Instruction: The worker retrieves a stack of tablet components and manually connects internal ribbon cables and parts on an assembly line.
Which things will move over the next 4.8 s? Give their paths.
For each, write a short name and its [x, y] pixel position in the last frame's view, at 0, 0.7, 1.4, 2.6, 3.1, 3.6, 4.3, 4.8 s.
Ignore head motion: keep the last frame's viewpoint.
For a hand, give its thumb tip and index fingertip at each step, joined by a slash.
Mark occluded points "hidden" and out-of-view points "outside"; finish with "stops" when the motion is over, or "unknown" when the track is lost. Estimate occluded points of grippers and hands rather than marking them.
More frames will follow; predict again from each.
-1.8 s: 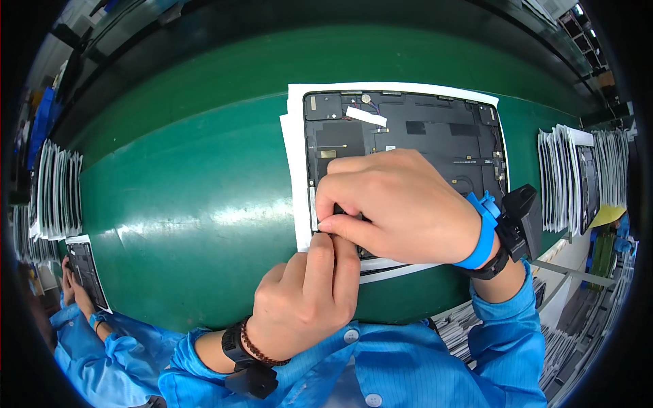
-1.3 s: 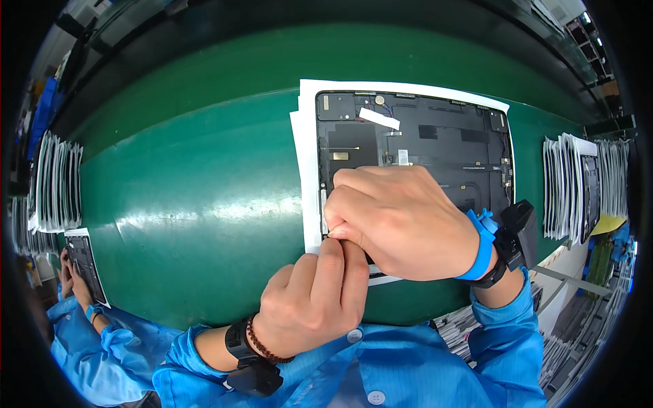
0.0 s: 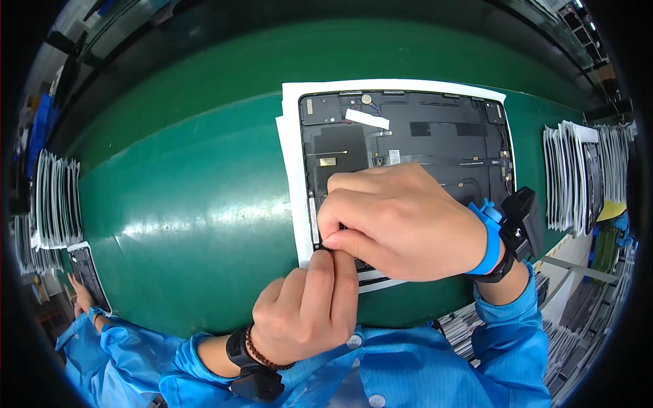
left hand: [325, 270]/[333, 248] [309, 284]/[327, 249] [315, 275]/[330, 251] [305, 274]/[315, 262] [298, 267]/[323, 265] [292, 254]/[314, 256] [299, 254]/[312, 248] [302, 262]/[318, 248]
right hand: [338, 235]/[345, 231] [339, 231]/[352, 226] [340, 230]/[359, 226] [340, 226]/[349, 220] [351, 234]/[356, 221] [340, 227]/[347, 220] stops

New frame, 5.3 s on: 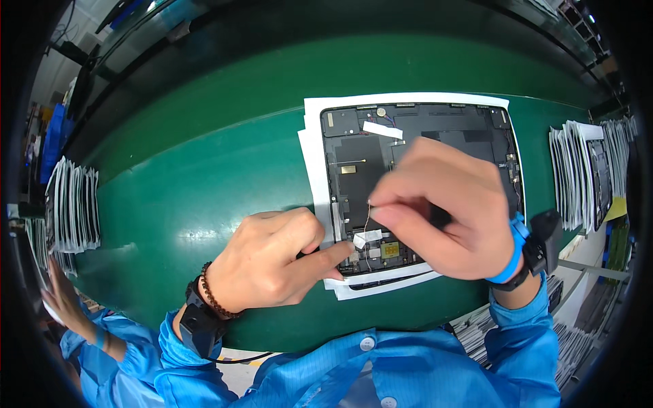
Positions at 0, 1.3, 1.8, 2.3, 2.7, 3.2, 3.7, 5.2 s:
left hand: [335, 281]/[347, 249] [343, 283]/[346, 247] [339, 283]/[347, 241] [325, 274]/[338, 238] [335, 280]/[343, 249] [335, 278]/[340, 255] [336, 280]/[344, 265] [324, 242]/[285, 195]
right hand: [380, 220]/[380, 209] [403, 248]/[387, 234] [403, 248]/[390, 234] [399, 247]/[388, 234] [400, 249]/[390, 233] [396, 245]/[384, 233] [401, 249]/[392, 233] [405, 252]/[379, 239]

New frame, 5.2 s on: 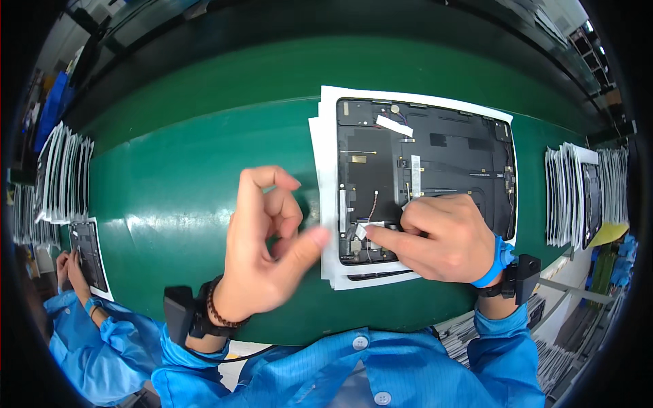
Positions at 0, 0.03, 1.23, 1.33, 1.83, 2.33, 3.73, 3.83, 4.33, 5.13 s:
black tablet housing on white sheet: [428, 181] [428, 181] [428, 181] [428, 181] [428, 181] [428, 181] [428, 181] [428, 181] [429, 177] [414, 184]
left hand: [324, 231]/[289, 181] [312, 215]/[284, 177] [298, 171]/[296, 166] [298, 169]/[297, 166] [300, 175]/[291, 161] [302, 178]/[289, 160] [310, 188]/[305, 181] [310, 176]/[309, 181] [330, 138]/[315, 159] [325, 168]/[326, 121]
right hand: [402, 248]/[378, 233] [402, 247]/[377, 232] [395, 242]/[357, 222] [396, 240]/[358, 219] [396, 244]/[357, 225] [401, 249]/[371, 225] [393, 249]/[370, 220] [398, 249]/[378, 217] [408, 242]/[390, 216] [561, 111]/[543, 89]

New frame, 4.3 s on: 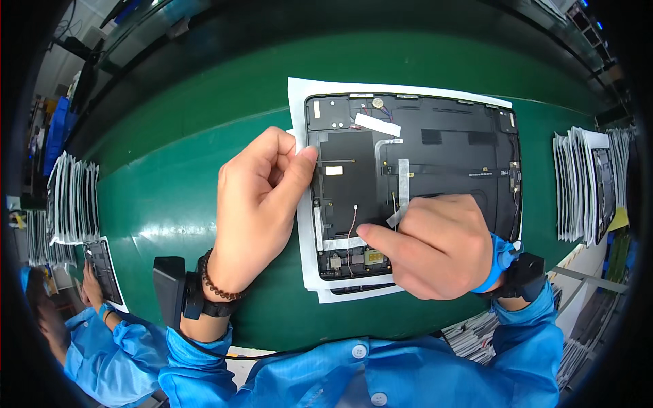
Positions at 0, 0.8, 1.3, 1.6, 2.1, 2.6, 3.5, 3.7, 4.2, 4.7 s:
black tablet housing on white sheet: [417, 185] [402, 192] [398, 195] [401, 189] [198, 205] [197, 218] stops
left hand: [308, 150]/[295, 173] [301, 184]/[303, 134] [296, 185]/[295, 135] [295, 179]/[297, 130] [132, 218]/[134, 188] [127, 223]/[114, 199] [350, 298]/[345, 286] [353, 292]/[344, 284] [354, 291]/[343, 283] [331, 273]/[324, 261]
right hand: [397, 254]/[373, 230] [567, 97]/[546, 73] [535, 97]/[516, 75] [530, 94]/[512, 73] [530, 97]/[513, 79] [423, 230]/[412, 215] [357, 252]/[361, 245] [357, 252]/[363, 246] [368, 258]/[364, 247] [366, 259]/[370, 253]

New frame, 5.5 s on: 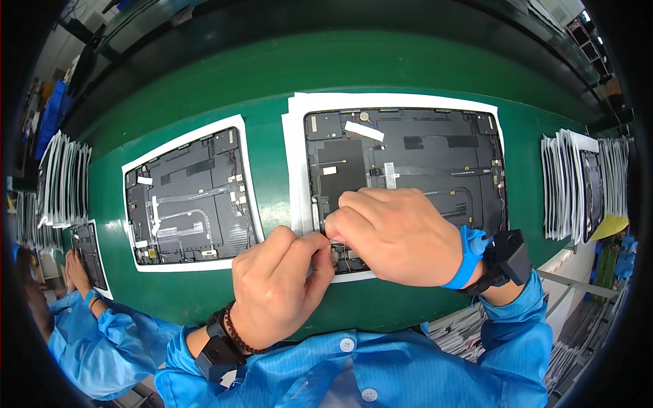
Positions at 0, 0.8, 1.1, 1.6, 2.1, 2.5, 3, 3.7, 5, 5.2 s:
left hand: [315, 250]/[319, 244] [321, 249]/[321, 240] [331, 255]/[324, 243] [335, 260]/[325, 241] [346, 264]/[325, 246] [338, 284]/[314, 272] [339, 285]/[315, 269] [332, 282]/[323, 272] [351, 298]/[342, 278] [390, 291]/[410, 264]
right hand: [351, 241]/[355, 231] [343, 238]/[352, 228] [343, 239]/[351, 230] [362, 264]/[356, 246] [370, 262]/[366, 248] [373, 269]/[371, 252] [374, 258]/[349, 242] [516, 140]/[493, 124] [355, 360]/[349, 346] [366, 376]/[364, 360]

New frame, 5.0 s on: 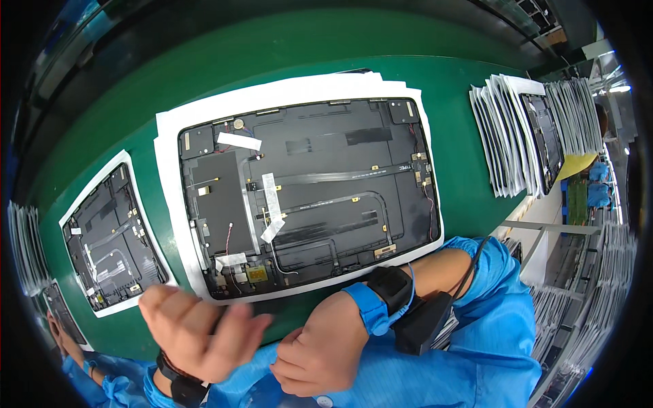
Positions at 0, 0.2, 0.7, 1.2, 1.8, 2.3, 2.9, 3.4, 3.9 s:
left hand: [262, 312]/[237, 295] [306, 297]/[318, 267] [293, 289]/[320, 262] [300, 280]/[325, 251] [233, 294]/[210, 289] [242, 296]/[224, 284] [237, 289]/[225, 281] [237, 294]/[227, 283] [234, 294]/[225, 283]
right hand: [298, 370]/[285, 357] [308, 386]/[299, 371] [319, 139]/[297, 176] [407, 264]/[407, 194] [362, 311]/[363, 258] [249, 255]/[243, 249] [240, 251]/[234, 244] [243, 251]/[229, 242] [240, 254]/[242, 249]

